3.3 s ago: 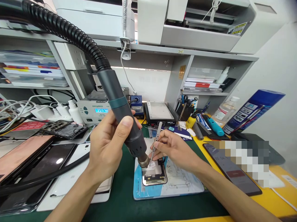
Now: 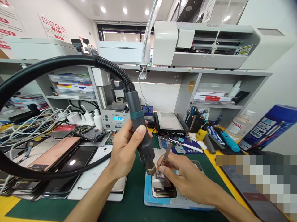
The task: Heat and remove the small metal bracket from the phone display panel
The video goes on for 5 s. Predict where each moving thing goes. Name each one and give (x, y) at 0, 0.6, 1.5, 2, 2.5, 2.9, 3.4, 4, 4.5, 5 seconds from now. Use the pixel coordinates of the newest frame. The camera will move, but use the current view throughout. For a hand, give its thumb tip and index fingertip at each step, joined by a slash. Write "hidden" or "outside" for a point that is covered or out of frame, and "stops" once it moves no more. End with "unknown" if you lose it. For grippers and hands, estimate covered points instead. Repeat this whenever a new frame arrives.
hot air gun with black hose: (138, 123) (138, 124) (138, 124) (139, 124) (139, 125) (138, 129) (134, 146) (127, 154) (134, 150) (139, 150)
metal tweezers: (164, 160) (163, 165) (166, 164) (166, 167) (166, 169) (165, 168) (166, 170) (165, 171) (167, 166) (167, 166)
left hand: (143, 126)/(147, 124) (143, 126)/(148, 125) (143, 126)/(147, 125) (144, 127)/(148, 126) (144, 128)/(148, 128) (142, 134)/(148, 131) (139, 155)/(145, 146) (136, 163)/(138, 151) (141, 160)/(145, 149) (147, 160)/(149, 148)
right hand: (161, 166)/(158, 169) (161, 171)/(156, 174) (163, 171)/(159, 177) (163, 175)/(159, 181) (164, 177)/(160, 182) (163, 178)/(160, 183) (165, 179)/(161, 184) (165, 179)/(165, 185) (167, 176)/(163, 179) (167, 176)/(164, 180)

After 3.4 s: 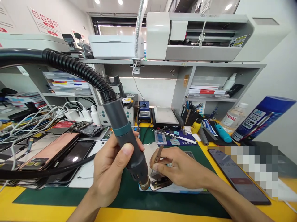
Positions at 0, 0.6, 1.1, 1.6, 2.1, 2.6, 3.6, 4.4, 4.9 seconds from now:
hot air gun with black hose: (124, 136) (117, 142) (123, 139) (127, 138) (130, 138) (126, 138) (122, 139) (122, 140) (124, 146)
left hand: (128, 143)/(135, 136) (124, 149)/(129, 140) (129, 147)/(135, 138) (135, 147)/(138, 137) (136, 147)/(141, 139) (133, 147)/(138, 136) (130, 147)/(135, 136) (129, 149)/(134, 139) (130, 156)/(135, 143)
right hand: (155, 165)/(152, 170) (155, 166)/(156, 171) (157, 163)/(154, 166) (158, 163)/(155, 167) (156, 164)/(154, 164) (156, 164)/(156, 167) (155, 165)/(155, 169) stops

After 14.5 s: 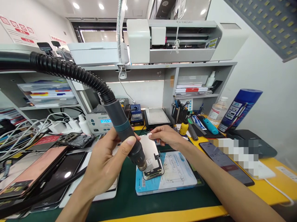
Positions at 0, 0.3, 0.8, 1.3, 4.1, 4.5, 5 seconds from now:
hot air gun with black hose: (124, 130) (125, 130) (123, 131) (117, 133) hidden (93, 72) (93, 72)
phone display panel: (150, 156) (150, 157) (149, 157) (147, 158) (154, 142) (152, 140) (149, 136)
left hand: (131, 137)/(135, 135) (133, 137)/(136, 131) (132, 137)/(133, 135) (125, 138)/(127, 136) unknown
right hand: (149, 138)/(150, 137) (149, 137)/(151, 136) (149, 138)/(151, 136) (149, 138)/(150, 137) (155, 125)/(154, 123) (155, 128)/(154, 126) (155, 125)/(158, 126)

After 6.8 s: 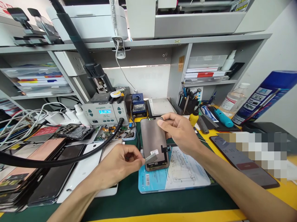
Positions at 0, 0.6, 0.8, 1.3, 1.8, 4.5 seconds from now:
phone display panel: (155, 143) (155, 144) (156, 142) (156, 142) (164, 133) (213, 97)
small silver metal bracket: (149, 158) (150, 157) (150, 155) (151, 156) (160, 144) hidden
left hand: (147, 163)/(143, 167) (149, 160)/(143, 164) (147, 160)/(142, 162) (153, 125)/(147, 128) (157, 149)/(152, 151) unknown
right hand: (156, 121)/(159, 124) (158, 120)/(157, 127) (158, 120)/(156, 126) (158, 116)/(156, 122) (167, 111)/(165, 114) (238, 79)/(228, 83)

